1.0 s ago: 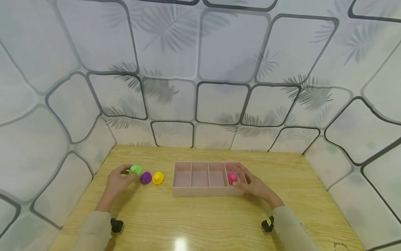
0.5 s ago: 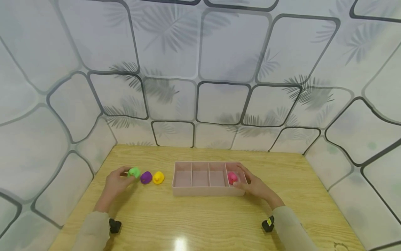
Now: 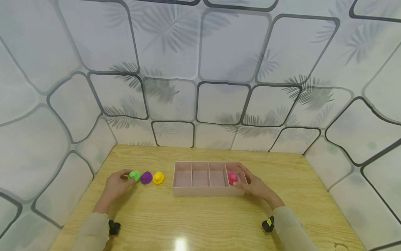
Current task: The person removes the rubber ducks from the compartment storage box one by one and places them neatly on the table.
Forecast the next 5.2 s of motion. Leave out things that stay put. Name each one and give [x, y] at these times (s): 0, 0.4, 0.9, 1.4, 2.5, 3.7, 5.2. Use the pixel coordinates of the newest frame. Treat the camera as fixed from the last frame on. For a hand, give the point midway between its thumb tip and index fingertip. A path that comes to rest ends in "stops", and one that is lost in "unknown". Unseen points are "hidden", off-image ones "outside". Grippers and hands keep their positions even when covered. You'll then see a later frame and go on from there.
left hand: [134, 176] [134, 177] [133, 177] [133, 177] [153, 162] [211, 167] [229, 170]

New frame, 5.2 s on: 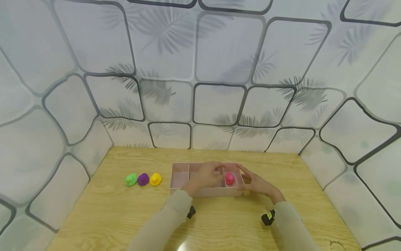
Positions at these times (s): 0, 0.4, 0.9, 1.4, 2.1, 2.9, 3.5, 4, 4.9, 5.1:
pink rubber duck: [230, 179] [230, 179] [230, 179] [230, 179] [231, 179] [232, 177] [231, 175] [231, 172] [225, 165] [222, 163]
left hand: [226, 170] [232, 174] [231, 180] [231, 180] [231, 180] [234, 180] [234, 180] [235, 175] [229, 167] [227, 165]

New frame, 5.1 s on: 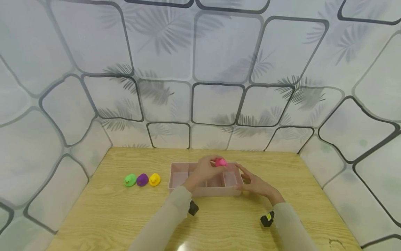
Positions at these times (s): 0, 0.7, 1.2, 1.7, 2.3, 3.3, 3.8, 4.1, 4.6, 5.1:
pink rubber duck: [221, 163] [214, 162] [204, 160] [195, 160] [182, 160] [164, 161] [158, 161] [152, 161] [139, 162] [126, 165]
left hand: [226, 164] [218, 163] [207, 161] [198, 160] [185, 160] [166, 160] [160, 161] [154, 160] [140, 161] [127, 164]

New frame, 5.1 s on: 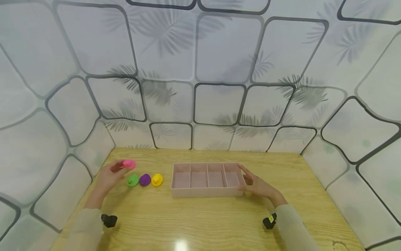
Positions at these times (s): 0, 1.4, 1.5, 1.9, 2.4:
pink rubber duck: [129, 165] [121, 177] stops
left hand: [130, 164] [121, 177] stops

